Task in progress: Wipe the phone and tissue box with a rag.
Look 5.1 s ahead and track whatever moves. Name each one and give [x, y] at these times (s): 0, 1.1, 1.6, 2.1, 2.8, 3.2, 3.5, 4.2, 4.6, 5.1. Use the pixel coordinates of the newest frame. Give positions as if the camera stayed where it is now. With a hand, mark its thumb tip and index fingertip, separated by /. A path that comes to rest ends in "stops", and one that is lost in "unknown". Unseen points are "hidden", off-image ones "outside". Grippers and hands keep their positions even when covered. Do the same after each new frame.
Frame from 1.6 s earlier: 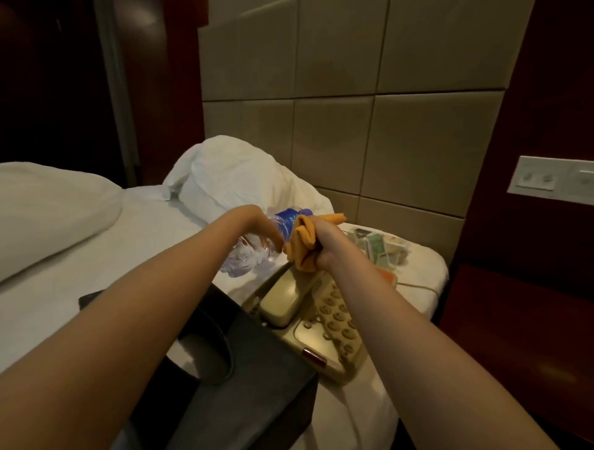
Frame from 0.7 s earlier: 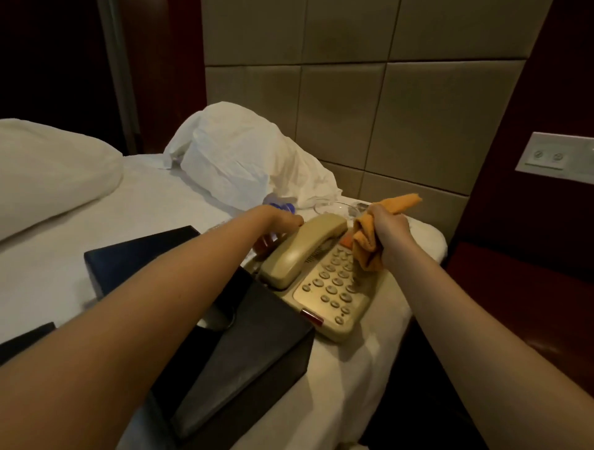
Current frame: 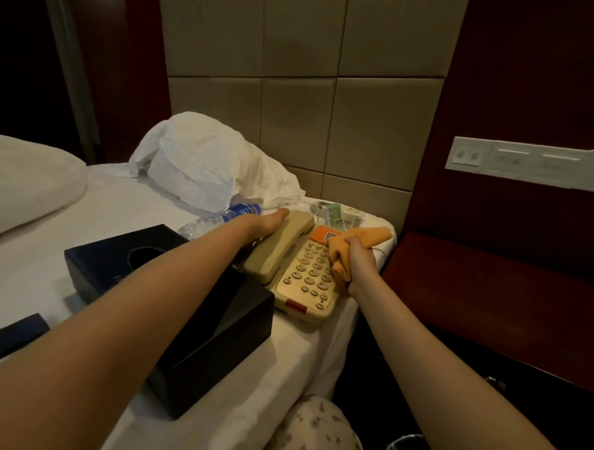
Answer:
beige corded telephone: [299, 267] [446, 327] [447, 331] [442, 340] [441, 342] [439, 342] [437, 337] [436, 338] [439, 339] [469, 324]
orange rag: [345, 249] [488, 288] [467, 251] [405, 254] [394, 267] [363, 268] [367, 269] [354, 273] [365, 270] [373, 281]
left hand: [290, 211]/[257, 229] [384, 301]/[389, 318] [375, 290]/[384, 309] [377, 288]/[382, 309] [378, 289]/[392, 309] [378, 289]/[380, 306] [379, 288]/[379, 304] [380, 287]/[382, 306] [385, 284]/[400, 305] [384, 296]/[387, 311]
right hand: [346, 237]/[344, 246] [482, 284]/[486, 281] [466, 251]/[471, 241] [406, 269]/[403, 262] [409, 278]/[397, 261] [384, 264]/[379, 261] [383, 275]/[386, 281] [369, 268]/[368, 270] [382, 275]/[384, 270] [385, 292]/[391, 294]

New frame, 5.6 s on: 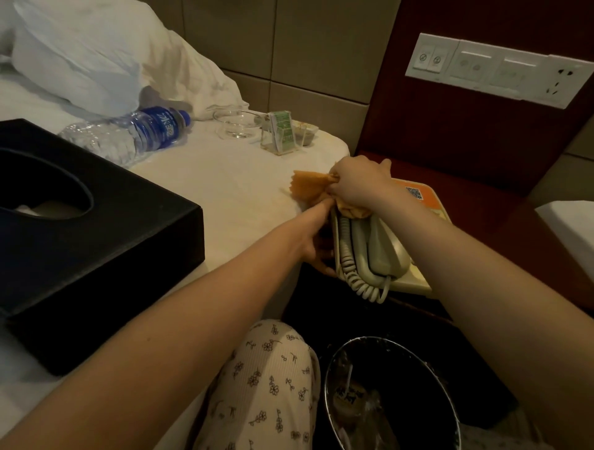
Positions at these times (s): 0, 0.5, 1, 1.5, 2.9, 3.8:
beige corded telephone: [390, 243] [392, 244] [399, 206] [405, 229] [388, 230] [377, 237]
orange rag: [316, 188] [338, 214] [352, 259] [336, 245] [452, 203] [438, 203]
left hand: [343, 198]/[352, 230] [315, 195]/[351, 228] [320, 195]/[351, 222] [337, 209]/[349, 227] [340, 205]/[346, 227] [331, 201]/[327, 219]
right hand: [329, 184]/[332, 190] [323, 204]/[334, 206] [326, 243]/[336, 244] [343, 251]/[339, 239] [479, 207]/[499, 173] [455, 201]/[456, 196]

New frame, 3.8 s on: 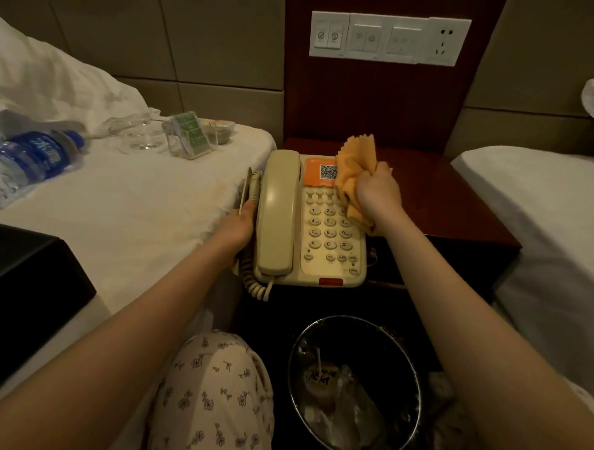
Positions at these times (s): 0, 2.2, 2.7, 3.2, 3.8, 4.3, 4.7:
beige corded telephone: [306, 221] hidden [305, 176] [304, 191] [279, 165] [166, 165] [126, 177]
orange rag: [355, 176] hidden [284, 255] [370, 232] [353, 206] [242, 214] [197, 217]

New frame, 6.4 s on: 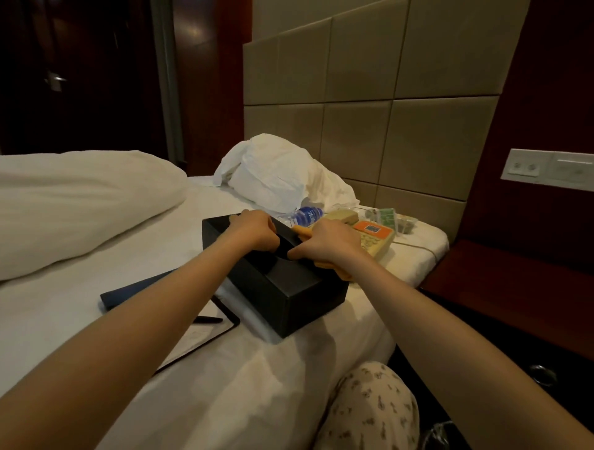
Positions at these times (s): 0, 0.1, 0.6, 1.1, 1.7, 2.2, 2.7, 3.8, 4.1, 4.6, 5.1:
black tissue box: [274, 271] [281, 260] [397, 269] [522, 302] [531, 314] [519, 311] [520, 308] [518, 297] [516, 287] [510, 296] [526, 283]
orange rag: [320, 255] [335, 255] [463, 266] outside [563, 278] [472, 263] [513, 255] [539, 313] [497, 296] [483, 269] [457, 276]
left hand: [273, 243]/[272, 231] [284, 233]/[285, 224] [409, 246]/[409, 233] [582, 378]/[552, 326] [540, 366]/[528, 316] [520, 357]/[524, 311] [522, 353]/[521, 310] [525, 354]/[487, 258] [513, 331]/[467, 248] [498, 313]/[467, 248] [453, 297]/[465, 275]
right hand: [287, 247]/[313, 246] [295, 239]/[323, 240] [419, 258]/[454, 263] [549, 316]/outside [575, 271]/[582, 263] [475, 260]/[473, 261] [531, 261]/[521, 254] [542, 318]/[551, 332] [501, 307]/[506, 304] [486, 264]/[487, 275] [461, 281]/[465, 275]

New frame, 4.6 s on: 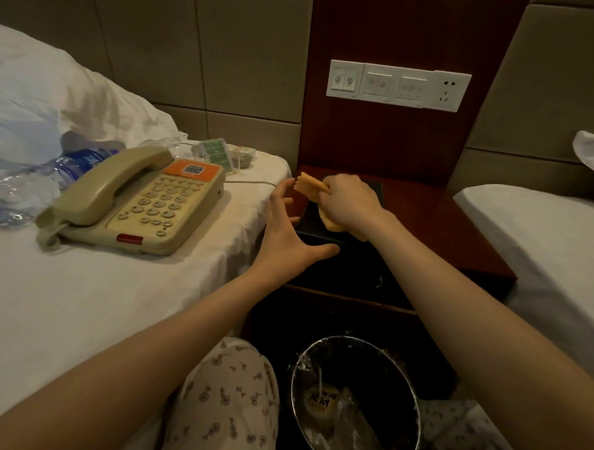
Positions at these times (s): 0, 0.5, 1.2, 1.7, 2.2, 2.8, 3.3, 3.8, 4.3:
black tissue box: [343, 223] [355, 205] [348, 210] [357, 211] [350, 205] [355, 242] [362, 232] [366, 278] [397, 310]
orange rag: [318, 197] [294, 212] [302, 244] [374, 267] [387, 249] [413, 208] [456, 221] [462, 264] [335, 204]
left hand: [335, 243]/[299, 176] [294, 235]/[301, 209] [282, 213]/[285, 197] [367, 215]/[366, 199] [384, 196]/[363, 203] [388, 189]/[369, 206] [378, 205]/[346, 234] [397, 299]/[353, 295] [432, 341]/[384, 332]
right hand: [320, 190]/[323, 202] [298, 216]/[302, 208] [321, 250]/[314, 236] [380, 272]/[379, 251] [391, 242]/[388, 237] [427, 205]/[433, 200] [444, 207]/[434, 195] [421, 253]/[417, 264] [335, 197]/[333, 197]

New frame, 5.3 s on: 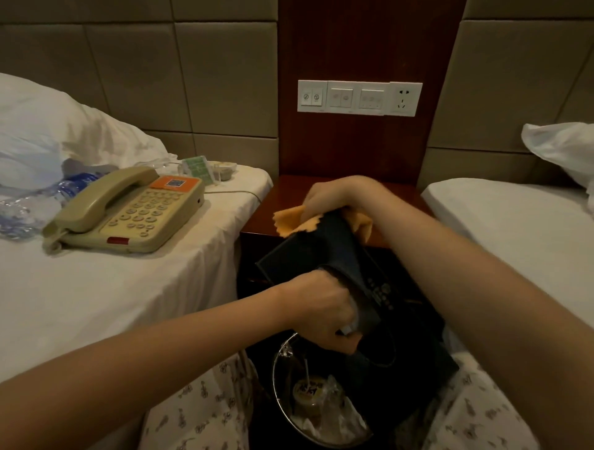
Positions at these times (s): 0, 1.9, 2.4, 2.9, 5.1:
black tissue box: [362, 311] [343, 224] [317, 230] [344, 239] [133, 190]
orange rag: [311, 221] [259, 301] [314, 282] hidden [232, 227]
left hand: [351, 328]/[320, 317] [370, 191]/[342, 220] [343, 201]/[319, 225] [370, 217]/[340, 242] unknown
right hand: [298, 226]/[311, 225] [284, 261]/[264, 264] [333, 246]/[309, 242] [361, 245]/[339, 238] [193, 178]/[199, 191]

